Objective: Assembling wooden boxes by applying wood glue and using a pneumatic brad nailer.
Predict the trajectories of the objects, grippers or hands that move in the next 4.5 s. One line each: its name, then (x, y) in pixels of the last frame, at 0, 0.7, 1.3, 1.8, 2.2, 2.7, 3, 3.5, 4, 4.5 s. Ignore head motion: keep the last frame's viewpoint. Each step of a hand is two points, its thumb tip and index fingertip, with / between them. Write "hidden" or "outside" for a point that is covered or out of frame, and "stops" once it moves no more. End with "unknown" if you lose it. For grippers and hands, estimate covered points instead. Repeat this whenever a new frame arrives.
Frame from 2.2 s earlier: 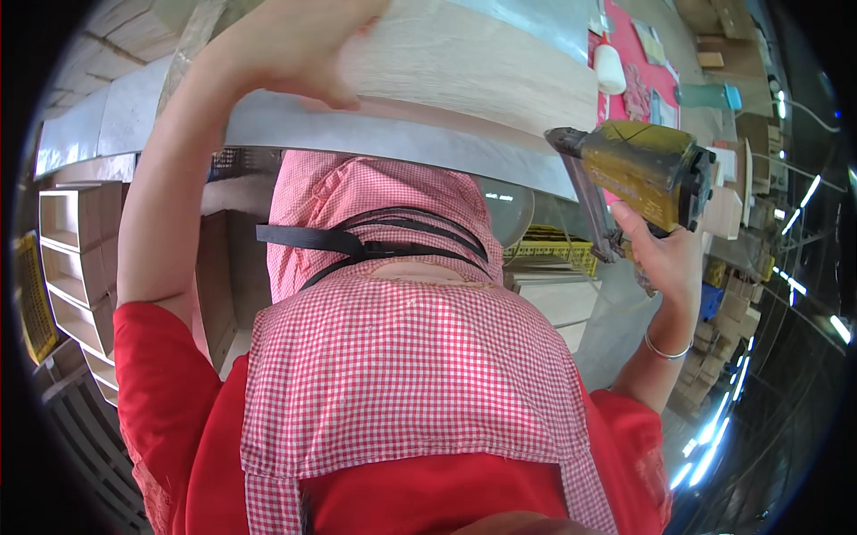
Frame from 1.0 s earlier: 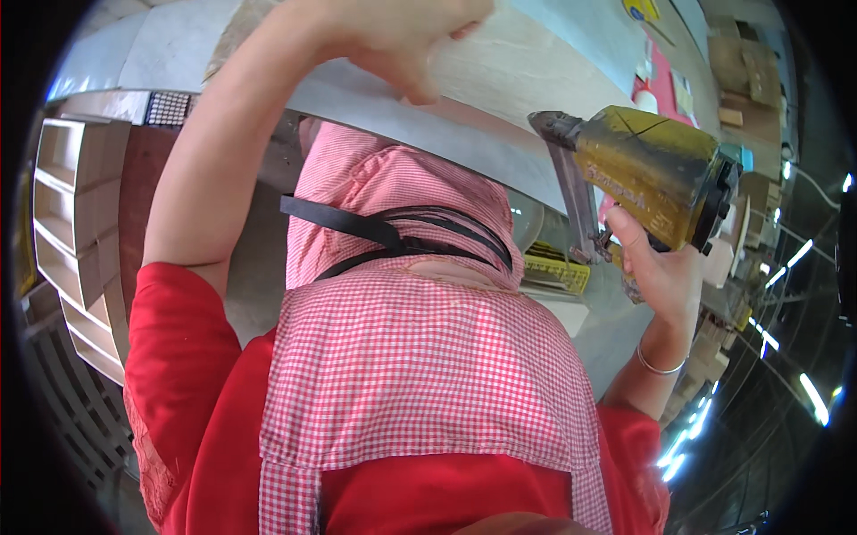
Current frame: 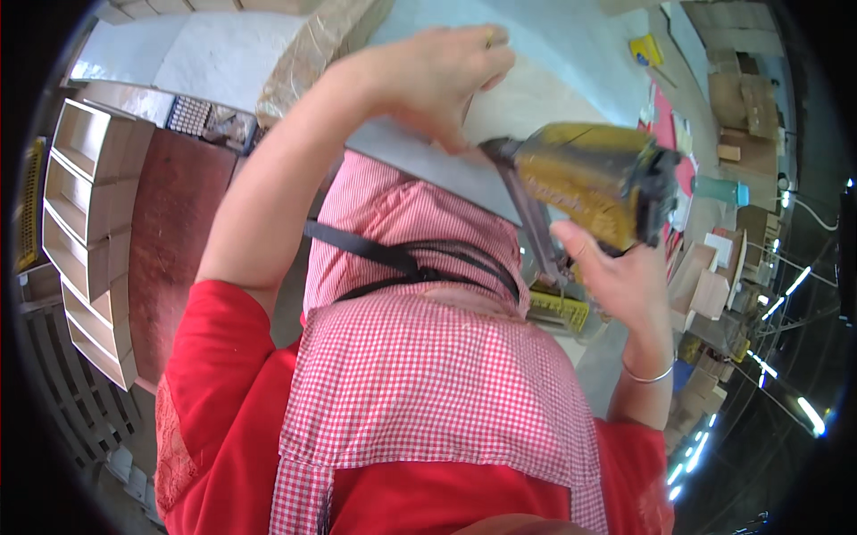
long wooden box: (522, 107) (576, 112) (554, 130) (549, 140) (550, 148) (546, 133) (574, 141) (580, 145) (552, 116) (554, 115)
yellow pneumatic brad nailer: (592, 187) (658, 283) (630, 278) (654, 264) (656, 263) (642, 267) (680, 267) stops
left hand: (457, 142)/(491, 77) (552, 103)/(551, 74) outside outside outside outside (476, 118)/(454, 75) (524, 147)/(551, 108) (593, 202)/(608, 164) (603, 210)/(616, 165)
right hand: (563, 222)/(577, 190) (636, 299)/(653, 282) (607, 297)/(622, 279) (639, 280)/(645, 264) (640, 278)/(642, 266) (624, 283)/(630, 275) (663, 271)/(660, 277) (660, 279)/(657, 286) stops

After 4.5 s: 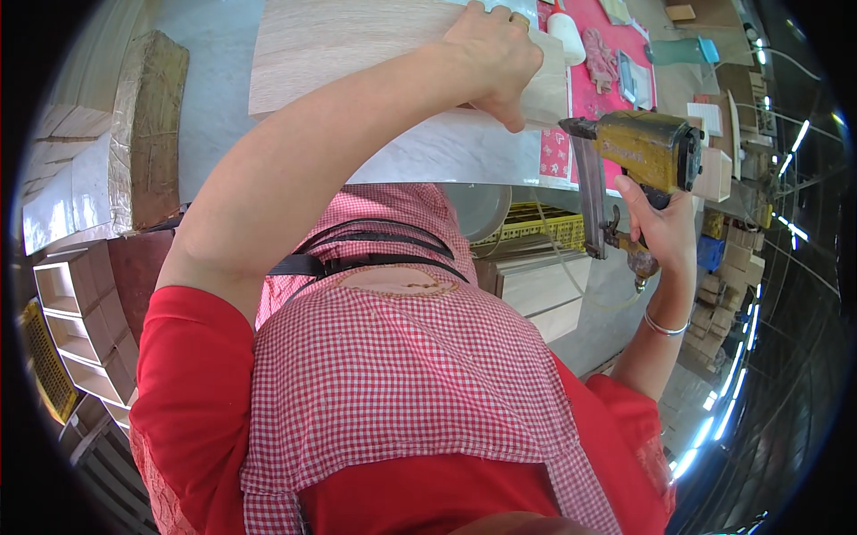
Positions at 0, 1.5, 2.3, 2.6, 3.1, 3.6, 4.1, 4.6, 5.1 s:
long wooden box: (399, 43) (428, 53) (472, 32) (472, 31) (474, 57) (480, 69) (489, 41) (444, 22) (441, 3)
yellow pneumatic brad nailer: (643, 160) (622, 143) (605, 155) (599, 157) outside (553, 17) (697, 128) (632, 130) (636, 155)
left hand: (510, 119)/(510, 60) (368, 123)/outside (434, 126)/outside (424, 127)/outside (424, 124)/outside (415, 133)/outside (374, 47)/outside (294, 14)/(284, 22) outside/(264, 21)
right hand: (619, 175)/(622, 180) (586, 170)/(601, 162) (571, 200)/(583, 179) (565, 194)/(584, 173) (543, 70)/(571, 51) (554, 78)/(591, 81) (679, 149)/(697, 135) (612, 152)/(636, 137) (586, 63)/(618, 33)

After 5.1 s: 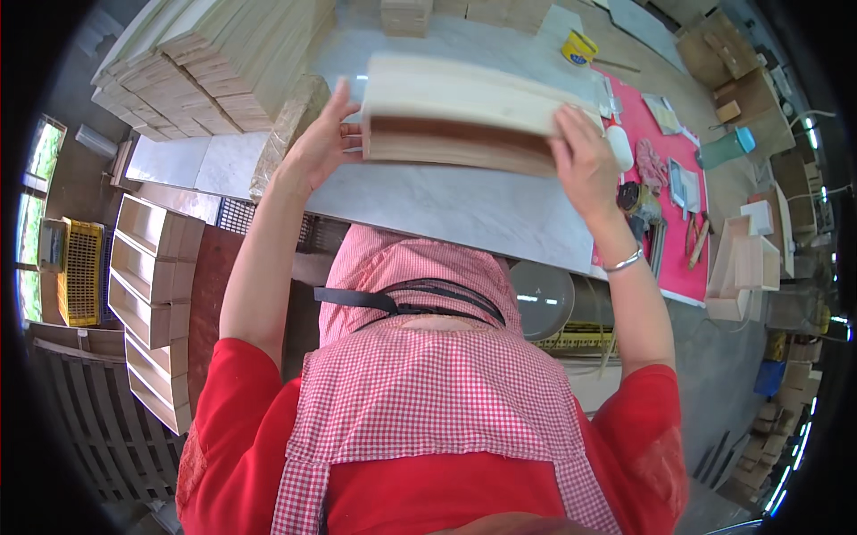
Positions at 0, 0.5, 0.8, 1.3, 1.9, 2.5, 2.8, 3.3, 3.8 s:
long wooden box: (475, 114) (523, 86) (524, 106) (497, 117) (717, 170) (785, 259) (775, 251) (783, 257) (783, 257)
left hand: (354, 87)/(365, 109) (434, 108)/(463, 114) (464, 131)/(485, 135) (471, 147)/(464, 135) (543, 154)/(541, 145) (439, 177)/(434, 189) (437, 219)/(433, 236) (423, 269)/(426, 265) (419, 281)/(429, 271)
right hand: (554, 138)/(571, 109) (555, 135)/(553, 147) (560, 159)/(555, 167) (537, 183)/(545, 181) (715, 245)/(709, 246) (793, 298)/(789, 302) (788, 292)/(783, 296) (807, 311)/(804, 315) (599, 264)/(600, 260)

